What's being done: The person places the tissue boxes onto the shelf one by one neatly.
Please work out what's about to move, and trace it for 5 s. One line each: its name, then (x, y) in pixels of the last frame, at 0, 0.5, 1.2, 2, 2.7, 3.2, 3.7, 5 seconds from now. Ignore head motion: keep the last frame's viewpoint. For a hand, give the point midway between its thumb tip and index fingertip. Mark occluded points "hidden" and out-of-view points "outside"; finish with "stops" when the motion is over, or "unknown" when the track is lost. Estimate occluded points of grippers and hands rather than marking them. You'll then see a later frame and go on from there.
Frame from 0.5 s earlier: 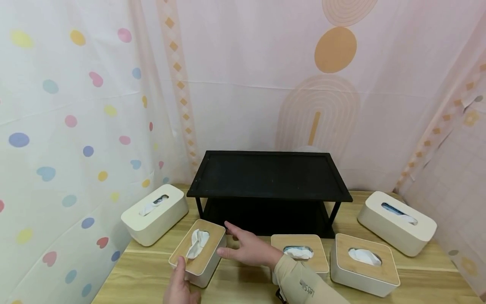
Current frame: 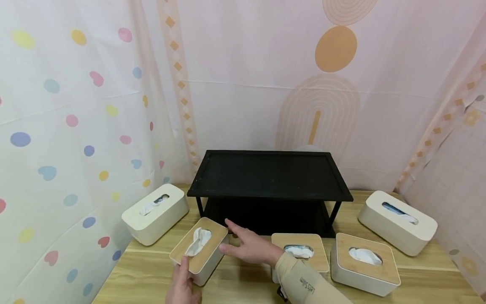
white tissue box with wooden lid: (200, 250) (205, 249) (209, 246) (214, 241) (218, 238) (222, 230) (221, 225) (224, 220)
left hand: (179, 255) (176, 252) (172, 250) (176, 242) (182, 235) (186, 228) (191, 226) (200, 234)
right hand: (212, 230) (216, 235) (219, 241) (222, 237) (226, 237) (228, 233) (229, 231) (230, 229)

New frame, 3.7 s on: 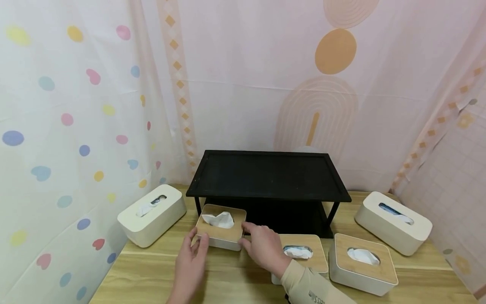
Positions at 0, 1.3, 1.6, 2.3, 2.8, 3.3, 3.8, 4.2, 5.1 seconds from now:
white tissue box with wooden lid: (220, 226) (223, 221) (222, 218) (222, 214) stops
white tissue box with wooden lid: (299, 257) (299, 257) (299, 257) (299, 257) (299, 257) (299, 257) (299, 257) (299, 257) (280, 252)
left hand: (190, 227) (199, 235) (198, 232) (198, 224) (198, 223) (197, 222) (197, 224) (210, 232) (249, 262)
right hand: (228, 233) (229, 230) (230, 229) (229, 226) (228, 225) (226, 226) (226, 227) (242, 230) (271, 245)

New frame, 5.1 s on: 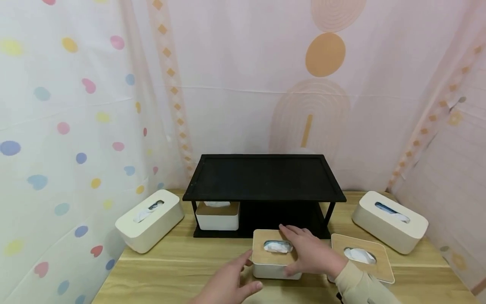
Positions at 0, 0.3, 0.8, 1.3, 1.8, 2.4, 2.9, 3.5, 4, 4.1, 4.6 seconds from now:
white tissue box with wooden lid: (277, 253) (260, 247) (264, 238) (262, 232) (262, 233) (261, 230) (261, 225) (260, 220) stops
left hand: (246, 264) (232, 256) (236, 249) (235, 248) (236, 261) (236, 259) (235, 247) (236, 236) stops
right hand: (269, 247) (262, 240) (270, 239) (269, 239) (270, 248) (269, 244) (268, 236) (266, 233) (266, 229) stops

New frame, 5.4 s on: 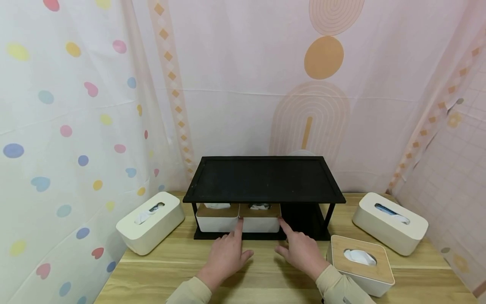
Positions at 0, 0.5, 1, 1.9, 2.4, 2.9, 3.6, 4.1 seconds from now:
white tissue box with wooden lid: (361, 265) (361, 265) (358, 264) (302, 257) (299, 257) (307, 242) (305, 233) (305, 232)
left hand: (236, 233) (258, 247) (291, 268) (273, 262) (268, 260) (277, 246) (277, 260) (277, 262)
right hand: (265, 231) (286, 231) (348, 241) (308, 254) (312, 252) (316, 243) stops

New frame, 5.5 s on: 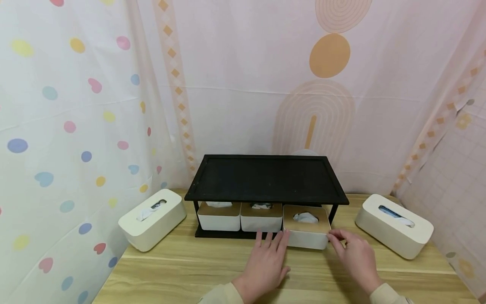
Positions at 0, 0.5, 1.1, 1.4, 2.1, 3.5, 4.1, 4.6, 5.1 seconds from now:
long cream tissue box: (153, 220) (153, 220) (153, 220) (153, 220) (153, 220) (153, 220) (154, 219) (150, 233) (177, 254)
left hand: (277, 248) (278, 239) (278, 233) (277, 233) (277, 233) (189, 221) (149, 209) (138, 225) (164, 246)
right hand: (316, 233) (314, 228) (310, 233) (310, 234) (310, 234) (295, 256) (272, 264) (270, 266) (258, 270)

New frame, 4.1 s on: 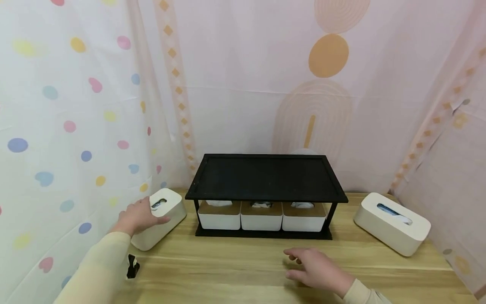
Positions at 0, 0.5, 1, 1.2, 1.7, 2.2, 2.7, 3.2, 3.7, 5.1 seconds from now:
long cream tissue box: (154, 218) (150, 233) (178, 253) (219, 249) (252, 247) (252, 248) (253, 247) (250, 238) (240, 217) (224, 173)
left hand: (149, 208) (138, 225) (165, 245) (193, 239) (214, 237) (214, 240) (214, 240) (210, 233) (197, 213) (184, 172)
right hand: (272, 262) (270, 264) (259, 268) (258, 265) (273, 240) (272, 239) (273, 238) (273, 229) (266, 208) (241, 170)

